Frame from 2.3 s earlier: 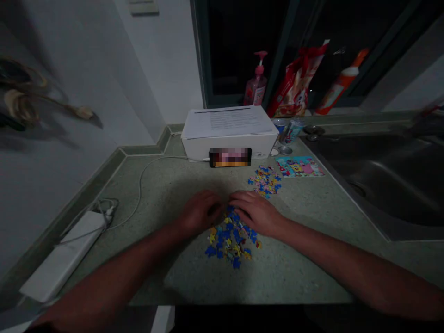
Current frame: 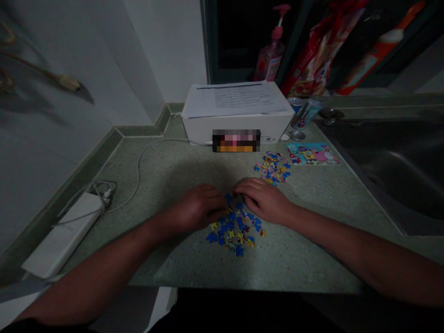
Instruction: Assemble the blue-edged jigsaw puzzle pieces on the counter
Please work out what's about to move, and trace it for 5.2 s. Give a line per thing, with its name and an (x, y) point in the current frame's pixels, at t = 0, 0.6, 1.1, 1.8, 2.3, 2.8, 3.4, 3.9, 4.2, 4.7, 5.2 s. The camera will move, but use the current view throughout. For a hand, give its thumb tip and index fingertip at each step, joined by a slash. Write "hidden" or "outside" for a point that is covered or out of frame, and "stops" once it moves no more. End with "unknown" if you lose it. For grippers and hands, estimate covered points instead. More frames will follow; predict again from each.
small blue puzzle piece: hidden hidden hidden hidden hidden hidden (219, 181) (224, 171) (223, 172) stops
left hand: (227, 211)/(223, 213) (233, 217)/(227, 218) (232, 215)/(229, 215) (241, 257)/(246, 251) (245, 253)/(238, 252) (239, 221)/(240, 225) (218, 180)/(222, 178) (216, 175)/(221, 177) (218, 173)/(224, 172) (220, 179)/(223, 179) (218, 177)/(220, 175)
right hand: (245, 196)/(232, 195) (245, 196)/(231, 194) (246, 195)/(232, 193) (245, 196)/(230, 194) (244, 196)/(231, 194) (245, 195)/(230, 193) (240, 190)/(230, 188) (235, 180)/(225, 176) (233, 176)/(222, 173) (236, 174)/(227, 173) (235, 174)/(226, 173)

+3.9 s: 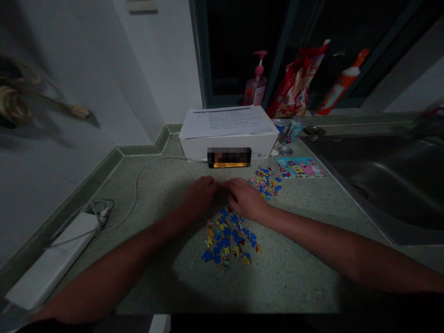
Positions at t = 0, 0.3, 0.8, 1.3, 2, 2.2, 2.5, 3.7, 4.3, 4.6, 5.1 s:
left hand: (211, 190)/(217, 192) (213, 188)/(219, 187) (215, 194)/(218, 194) (214, 192)/(216, 190) (214, 190)/(216, 190) (214, 190)/(219, 189) (216, 191)/(222, 188) (214, 192)/(218, 191) (234, 219)/(236, 218) (251, 247)/(253, 238) (252, 243)/(250, 240)
right hand: (230, 194)/(220, 191) (227, 190)/(217, 188) (230, 189)/(222, 188) (229, 188)/(221, 188) (225, 192)/(219, 192) (227, 189)/(220, 189) (228, 188)/(221, 188) (229, 191)/(217, 187) (228, 191)/(218, 188) (228, 190)/(218, 187) (228, 184)/(220, 183)

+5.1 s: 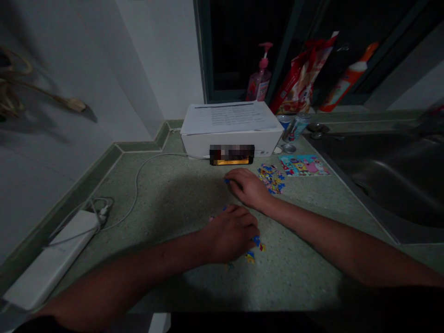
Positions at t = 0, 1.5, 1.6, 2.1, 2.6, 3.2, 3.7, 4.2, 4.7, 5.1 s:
small blue puzzle piece: hidden (227, 187) (227, 186) (227, 185) (227, 183) (228, 182) (234, 174) (233, 179) stops
left hand: (256, 243)/(254, 239) (222, 188)/(224, 188) (223, 188)/(225, 189) (223, 188)/(225, 189) (223, 188)/(225, 187) (222, 188)/(225, 189) (221, 188)/(225, 187) (224, 194)/(230, 186) stops
right hand: (231, 182)/(223, 181) (229, 190)/(225, 188) (229, 189)/(227, 188) (229, 189)/(223, 186) (229, 187)/(225, 185) (229, 187)/(224, 185) (235, 178)/(229, 173) (235, 179)/(229, 177) stops

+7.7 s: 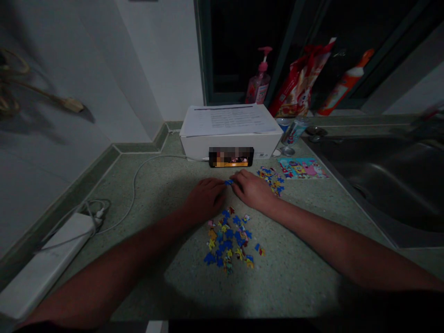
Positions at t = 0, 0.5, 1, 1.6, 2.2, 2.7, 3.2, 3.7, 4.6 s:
left hand: (223, 196)/(228, 189) (222, 196)/(228, 189) (222, 196)/(228, 189) (222, 196)/(228, 189) (226, 203)/(226, 205) (231, 210)/(231, 213) (220, 262)/(223, 253) (209, 250)/(211, 253) (219, 257)/(219, 257)
right hand: (234, 184)/(231, 181) (238, 180)/(234, 176) (246, 177)/(243, 176) stops

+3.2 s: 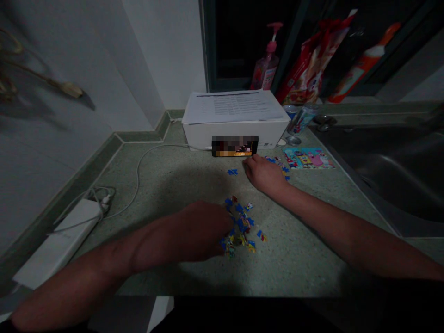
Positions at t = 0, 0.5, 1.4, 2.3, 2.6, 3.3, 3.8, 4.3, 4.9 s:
left hand: (223, 247)/(226, 238) (212, 236)/(214, 238) (222, 242)/(222, 242) (223, 242)/(227, 235) (223, 241)/(227, 237) (218, 182)/(224, 178) stops

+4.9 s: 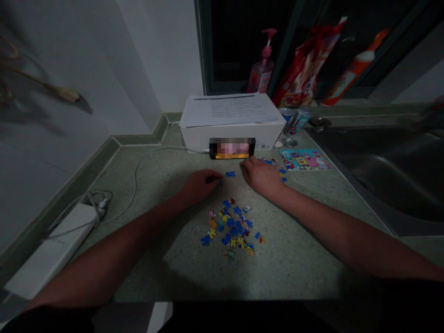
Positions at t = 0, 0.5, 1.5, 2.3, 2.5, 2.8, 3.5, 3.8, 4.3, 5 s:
small dark blue puzzle piece: (220, 181) (219, 183) (225, 178) (230, 178) (230, 178) (229, 180) (229, 180) (229, 180) (227, 179) (216, 178)
left hand: (217, 182)/(222, 179) (218, 182)/(221, 180) (220, 179)/(221, 177) (225, 189)/(232, 179) (225, 190)/(232, 179) (222, 185)/(229, 181) (227, 186)/(228, 189) (226, 186)/(230, 186) (223, 182)/(228, 185) (212, 178)/(217, 178)
right hand: (245, 167)/(245, 169) (246, 168)/(244, 169) (231, 182)/(229, 177) (238, 180)/(236, 177) (239, 180)/(236, 176) (234, 182)/(231, 179) (231, 181)/(230, 183) (232, 181)/(233, 184) (233, 180)/(232, 183) (238, 178)/(236, 181)

